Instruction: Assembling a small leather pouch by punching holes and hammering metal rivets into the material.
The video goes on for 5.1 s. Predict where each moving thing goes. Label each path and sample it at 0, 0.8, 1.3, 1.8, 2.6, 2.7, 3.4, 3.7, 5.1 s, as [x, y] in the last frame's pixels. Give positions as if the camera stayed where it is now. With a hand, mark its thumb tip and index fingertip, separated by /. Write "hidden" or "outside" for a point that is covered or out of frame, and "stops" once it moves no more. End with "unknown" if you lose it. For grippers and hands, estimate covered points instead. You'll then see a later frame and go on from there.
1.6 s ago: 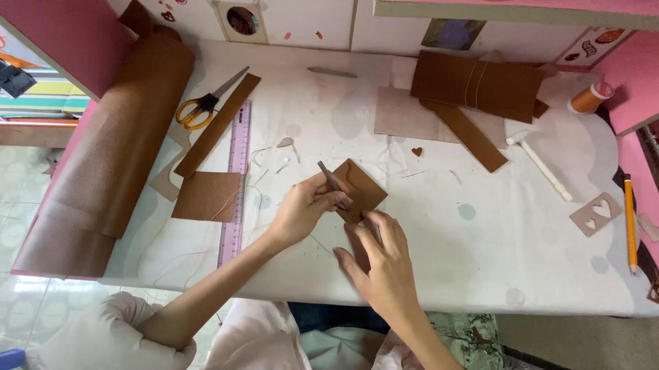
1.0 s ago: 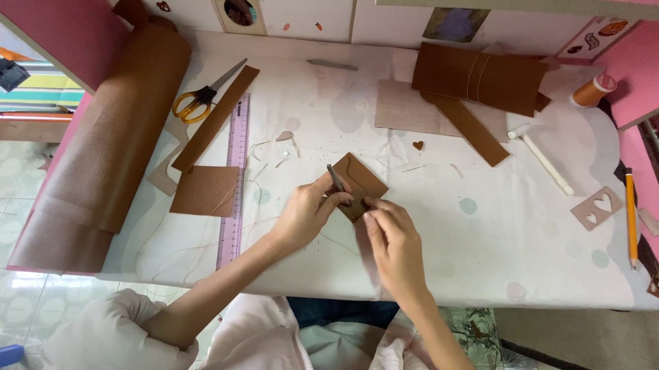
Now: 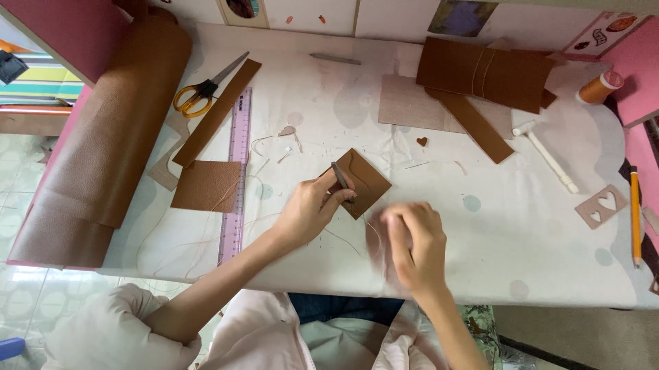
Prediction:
metal hole punch: [341, 178] [340, 174] [342, 176] [352, 178] [360, 179] [363, 180] [365, 190] stops
small white mallet: [545, 154] [545, 154] [545, 154] [545, 154] [544, 155] [543, 151] [407, 189] [410, 188] [456, 151]
right hand: [395, 217]/[383, 223] [364, 223]/[359, 210] [362, 224]/[360, 212] [375, 228]/[366, 223] [560, 175]/[573, 179] [564, 177]/[573, 180] [461, 215]/[459, 215] [451, 231]/[458, 231] [490, 232]/[486, 224]

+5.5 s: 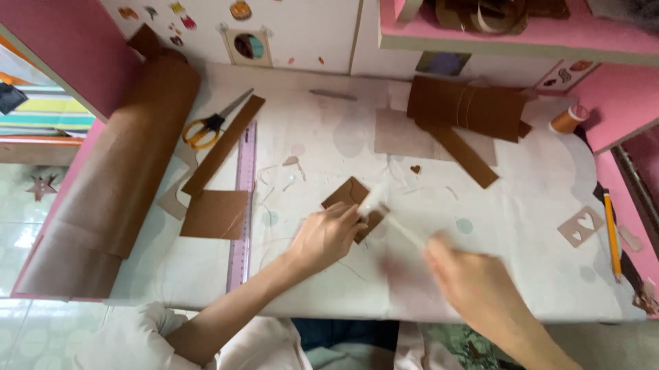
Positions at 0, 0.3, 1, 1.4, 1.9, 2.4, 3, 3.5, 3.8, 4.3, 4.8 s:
small brown leather pouch: [355, 206] [357, 206] [353, 205] [357, 207] [361, 203] [359, 196] [366, 214] stops
metal hole punch: [367, 212] [368, 210] [366, 213] [368, 215] [335, 185] [325, 176] [367, 221] stops
small white mallet: [402, 226] [404, 233] [398, 222] [474, 219] [594, 216] [582, 230] [479, 240] [488, 223] [457, 221] [458, 219] [469, 214]
left hand: [359, 222]/[352, 225] [357, 220]/[352, 226] [360, 224]/[368, 211] [360, 222]/[352, 227] [348, 199]/[346, 207] [332, 183]/[340, 189] [358, 226]/[353, 237] stops
right hand: [432, 264]/[442, 264] [428, 267]/[444, 277] [430, 251]/[435, 253] [491, 246]/[488, 232] [589, 260]/[564, 287] [582, 266]/[553, 290] [492, 270]/[480, 267] [515, 267]/[497, 271] [473, 262]/[467, 257] [472, 255]/[466, 265] [490, 252]/[490, 265]

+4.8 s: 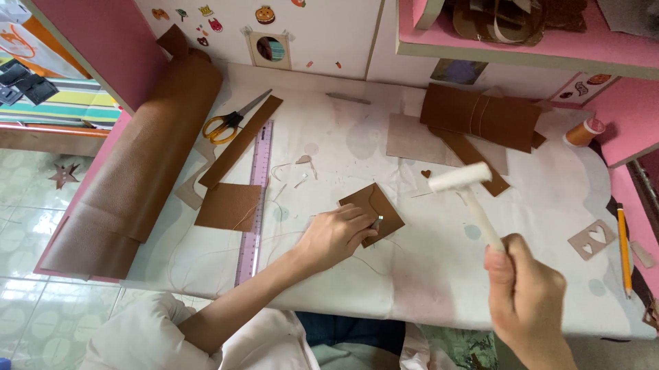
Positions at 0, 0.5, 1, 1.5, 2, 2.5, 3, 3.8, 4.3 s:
metal hole punch: [378, 222] [378, 222] [379, 221] [377, 219] [378, 220] [379, 221] [346, 187] [369, 217] [350, 194]
small white mallet: [479, 213] [447, 220] [428, 230] [460, 220] [423, 236] [484, 226] [547, 228] [470, 209] [399, 222]
left hand: [372, 227]/[360, 236] [372, 228]/[357, 239] [374, 229]/[363, 230] [372, 227]/[364, 233] [373, 226]/[361, 233] [373, 227]/[359, 234] [358, 202]/[363, 207] [369, 225]/[362, 223] [360, 206]/[356, 208]
right hand: [498, 254]/[498, 268] [476, 260]/[477, 270] [456, 263]/[463, 272] [485, 261]/[484, 266] [443, 272]/[458, 279] [489, 273]/[474, 274] [558, 269]/[541, 298] [438, 247]/[456, 258] [375, 264]/[388, 279]

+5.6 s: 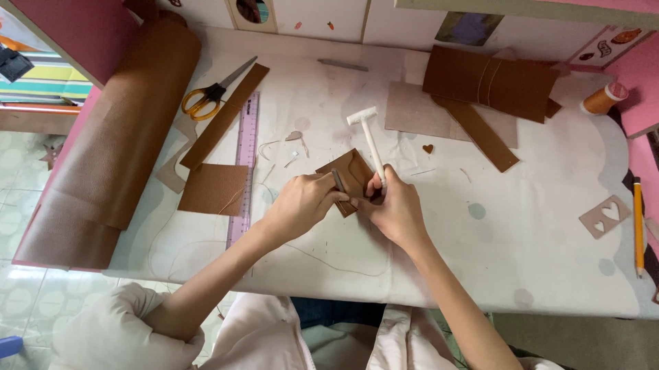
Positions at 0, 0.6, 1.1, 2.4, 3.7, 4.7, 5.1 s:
small brown leather pouch: [349, 178] [350, 180] [349, 180] [350, 183] [383, 129] [374, 107] [351, 138]
metal hole punch: [339, 182] [333, 179] [330, 177] [283, 118] hidden [276, 104] [276, 104]
small white mallet: [373, 147] [370, 147] [370, 149] [480, 160] [485, 166] stops
needle with tan thread: [324, 263] [324, 263] [324, 263] [324, 263] [330, 144] [350, 136] [329, 153]
left hand: [344, 193]/[331, 197] [344, 189]/[338, 191] [343, 191]/[341, 191] [276, 128]/[267, 144] [312, 122]/[323, 121] [341, 143]/[349, 139] [335, 149]/[343, 150]
right hand: [356, 205]/[376, 193] [355, 206]/[375, 194] [354, 206]/[375, 195] [491, 171]/[489, 201] [381, 152]/[384, 145] [367, 128]/[370, 125] [378, 142]/[361, 123]

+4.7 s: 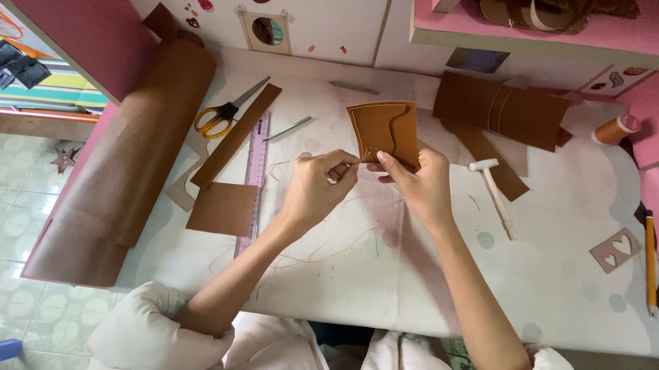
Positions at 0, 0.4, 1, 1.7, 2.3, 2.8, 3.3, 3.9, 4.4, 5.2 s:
small brown leather pouch: [385, 134] [361, 163] [358, 169] [383, 149] [394, 139] [395, 136] [396, 138] [389, 142] [371, 166] [402, 175]
needle with tan thread: [360, 161] [338, 176] [348, 170] [361, 162] [353, 154] [359, 162] [358, 162] [357, 162] [348, 161] [331, 160]
left hand: [352, 168]/[359, 165] [345, 173]/[352, 174] [329, 193]/[329, 180] [357, 167]/[358, 170] [332, 156]/[354, 152] [351, 169]/[353, 165] [350, 169]/[353, 170] [348, 170]/[351, 170] [356, 164]/[354, 160] [280, 122]/[286, 120]
right hand: [378, 155]/[380, 151] [388, 168]/[372, 150] [378, 159]/[376, 150] [362, 165]/[369, 162] [367, 161]/[370, 158] [370, 159]/[374, 157] [371, 159]/[371, 159] [368, 159]/[369, 160] [366, 163]/[360, 154] [367, 187]/[365, 182]

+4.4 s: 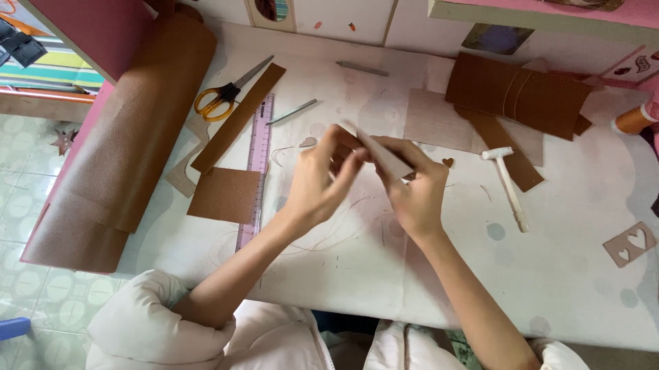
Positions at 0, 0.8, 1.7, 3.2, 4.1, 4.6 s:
small brown leather pouch: [381, 154] [414, 165] [442, 121] [401, 126] [412, 132] [409, 133]
needle with tan thread: [355, 148] [338, 146] [360, 162] [384, 157] [375, 157] [373, 161]
left hand: [365, 152]/[362, 147] [285, 105]/[291, 104] [310, 119]/[331, 110] [375, 164]/[381, 161] [369, 158]/[380, 154] [371, 160]/[381, 156]
right hand: [376, 151]/[369, 141] [376, 177]/[373, 172] [422, 149]/[413, 144] [407, 149]/[394, 151] [395, 156]/[392, 152] [393, 158]/[390, 152]

